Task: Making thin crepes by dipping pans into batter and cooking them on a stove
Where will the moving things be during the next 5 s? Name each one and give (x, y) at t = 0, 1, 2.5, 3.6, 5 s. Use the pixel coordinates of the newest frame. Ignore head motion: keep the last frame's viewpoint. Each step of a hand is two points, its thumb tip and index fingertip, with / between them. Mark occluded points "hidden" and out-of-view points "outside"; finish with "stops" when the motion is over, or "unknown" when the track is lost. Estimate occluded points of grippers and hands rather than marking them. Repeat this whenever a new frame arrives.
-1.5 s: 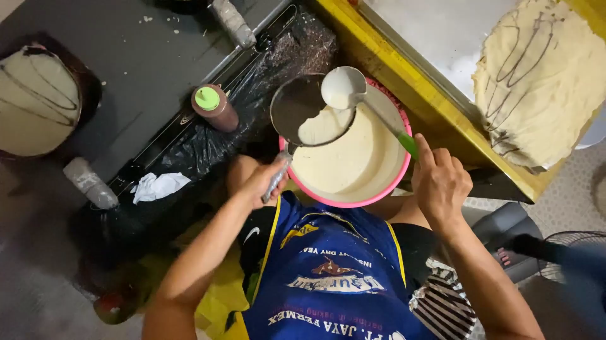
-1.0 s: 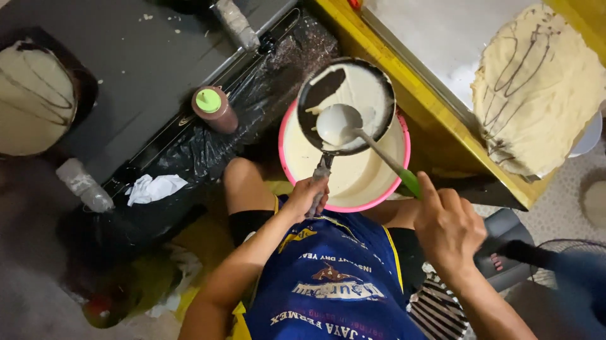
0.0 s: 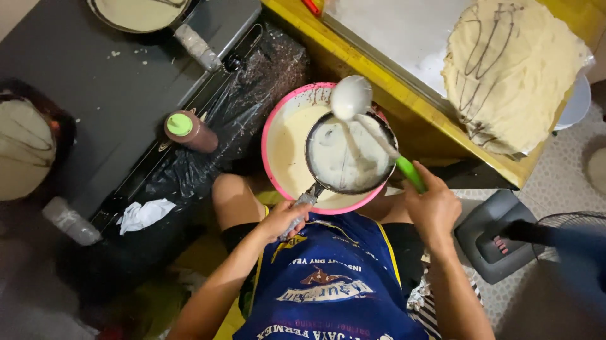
small black frying pan with wrapped handle: (349, 153) (326, 148) (180, 13) outside outside
small black frying pan with wrapped handle: (140, 9) (140, 9) outside (498, 55) (186, 164)
ladle with green handle: (379, 138) (386, 144) (362, 203) stops
chocolate squeeze bottle with green cap: (190, 131) (190, 131) (190, 131) (190, 131) (288, 122)
thin crepe with chocolate stripes: (140, 9) (140, 9) outside hidden (502, 78)
left hand: (309, 204)/(305, 219) (297, 201)/(289, 209) (229, 94)/(237, 112) (217, 132)/(262, 137) (237, 252)/(232, 251)
right hand: (407, 186)/(416, 164) (409, 190)/(418, 173) outside (493, 138)/(512, 116) (278, 133)/(288, 98)

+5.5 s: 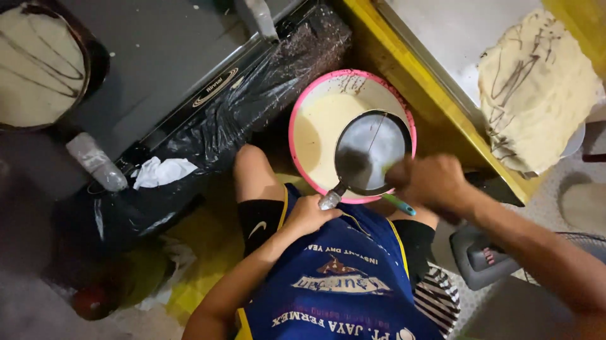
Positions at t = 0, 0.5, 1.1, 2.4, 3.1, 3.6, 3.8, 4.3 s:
small black frying pan with wrapped handle: (373, 153) (330, 124) outside outside outside (342, 101) (328, 125) (329, 115)
ladle with green handle: (396, 202) (396, 202) (396, 202) (396, 202) (396, 202) (369, 182) (367, 173) (392, 155)
chocolate squeeze bottle with green cap: (417, 181) (412, 141) hidden hidden hidden (224, 89) stops
thin crepe with chocolate stripes: (530, 90) (530, 90) (530, 90) (586, 71) (580, 71) (553, 80) stops
left hand: (339, 211)/(326, 211) (307, 202)/(294, 205) (278, 179)/(267, 176) (523, 78)/(528, 58) (499, 80)/(482, 63) (318, 161)/(295, 165) (300, 178)/(276, 182) (297, 169)/(274, 169)
right hand: (389, 199)/(409, 178) (393, 144)/(425, 123) (287, 120)/(292, 94) (547, 98)/(550, 90) (532, 137)/(544, 130) (379, 192)/(380, 190) (376, 189)/(383, 188) (424, 176)/(423, 173)

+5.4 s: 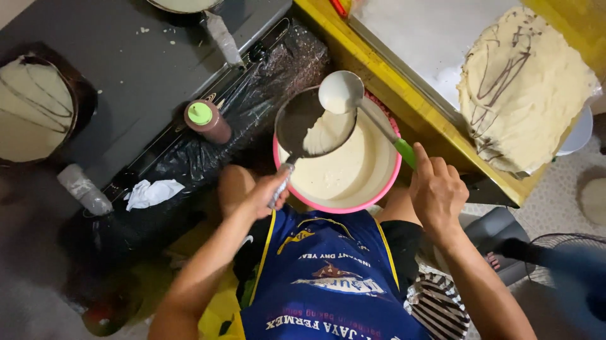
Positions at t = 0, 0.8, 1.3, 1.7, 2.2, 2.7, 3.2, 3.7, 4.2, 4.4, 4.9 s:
small black frying pan with wrapped handle: (315, 123) (343, 145) (360, 149) (387, 131) (365, 144) (354, 163) (337, 141) (339, 141) (348, 141) (309, 90) (40, 106)
small black frying pan with wrapped handle: (32, 110) (32, 110) (32, 110) (32, 110) (32, 110) (32, 110) (32, 110) (32, 110) (31, 116) outside (256, 29)
ladle with green handle: (375, 121) (379, 143) (414, 138) (414, 127) (406, 136) (382, 161) (385, 188) (363, 202) (374, 209) stops
thin crepe with chocolate stripes: (32, 110) (32, 110) (32, 110) (32, 110) (32, 110) (32, 110) (32, 110) (32, 110) (32, 110) outside (253, 30)
left hand: (285, 169)/(286, 188) (318, 167)/(308, 180) (324, 207)/(317, 208) (350, 207)/(344, 205) (320, 192)/(313, 200) (321, 201)/(304, 205) (295, 189)/(278, 187) (277, 179)/(274, 175) (276, 203)/(270, 183) (251, 215)/(253, 176) (80, 168)/(101, 175)
right hand: (421, 167)/(418, 142) (415, 186)/(418, 164) (444, 192)/(448, 169) (463, 184)/(460, 158) (438, 191)/(450, 167) (407, 205)/(417, 188) (407, 224)/(414, 215) (366, 203)/(395, 209) (75, 185)/(86, 198) (14, 181)/(16, 189) (316, 136)/(299, 122)

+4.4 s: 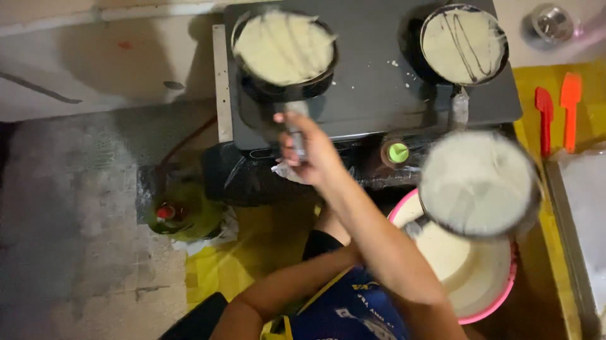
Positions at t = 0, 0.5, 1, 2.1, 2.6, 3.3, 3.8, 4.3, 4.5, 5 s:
small black frying pan with wrapped handle: (478, 184) (294, 59) (278, 60) stops
small black frying pan with wrapped handle: (284, 47) (526, 129) outside (485, 122) (347, 106) (490, 261) (449, 158) (456, 78) (530, 96) (587, 282)
chocolate squeeze bottle with green cap: (395, 154) (395, 154) (395, 154) hidden (405, 166) (510, 331) (536, 231) (393, 149) stops
red silicone spatula: (545, 118) (545, 118) (545, 118) (545, 118) (545, 118) (545, 118) (545, 118) (545, 118) (544, 112) outside
thin crepe with chocolate stripes: (284, 47) (519, 128) outside outside stops
left hand: (352, 240)/(367, 207) (295, 121)/(297, 134) (268, 187)/(282, 211) (448, 263)/(427, 240) (326, 199)/(318, 213) (420, 293)/(403, 291) (379, 239)/(376, 241) (372, 148)/(384, 185) (420, 160)/(429, 192) (485, 265)/(477, 288)
right hand: (290, 113)/(280, 116) (526, 249)/(506, 223) outside (461, 232)/(416, 238) (388, 162)/(419, 152) (496, 323)/(517, 318) (518, 230)/(556, 222) (508, 159)/(518, 151) (538, 134)/(538, 134) outside

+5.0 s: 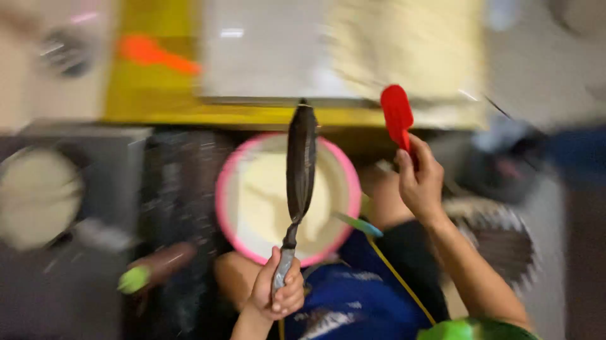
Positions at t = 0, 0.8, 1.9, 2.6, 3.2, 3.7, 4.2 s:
small black frying pan with wrapped handle: (301, 162) (502, 262) (503, 287) (286, 213) (199, 228) (240, 253) (263, 247)
red silicone spatula: (399, 121) (541, 267) (568, 285) (400, 180) (173, 84) (169, 108) (169, 108)
left hand: (272, 248)/(283, 280) (426, 256)/(419, 280) (401, 306)/outside (275, 326)/(296, 338) (242, 315)/(251, 320) (264, 313)/(264, 327) (264, 303)/(252, 307)
right hand: (403, 154)/(404, 137) (536, 294)/(539, 284) (538, 304)/(550, 291) (410, 210)/(411, 187) (196, 105)/(173, 74) (364, 224)/(368, 225) (396, 222)/(391, 208)

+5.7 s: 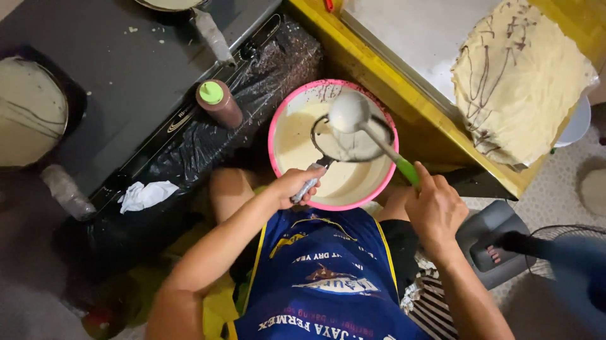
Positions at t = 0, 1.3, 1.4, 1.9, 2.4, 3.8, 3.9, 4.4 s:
small black frying pan with wrapped handle: (172, 4) (172, 4) (172, 4) (172, 4) outside (515, 80) (528, 66) (319, 24)
small black frying pan with wrapped handle: (352, 138) (334, 144) (321, 144) (289, 127) (199, 5) outside stops
ladle with green handle: (379, 142) (358, 192) (359, 193) (360, 205) stops
thin crepe with chocolate stripes: outside outside outside outside outside hidden hidden (533, 67)
left hand: (321, 168)/(315, 184) (278, 178)/(277, 180) (275, 178)/(274, 180) (279, 181)/(269, 188) (239, 89)/(248, 102) (293, 140)/(314, 152) (319, 161)/(322, 161) (355, 179)/(337, 142)
right hand: (418, 188)/(419, 164) (375, 212)/(380, 203) (378, 207)/(379, 203) (282, 87)/(283, 72) outside (506, 162)/(525, 139) (523, 152)/(538, 125) (338, 160)/(335, 167)

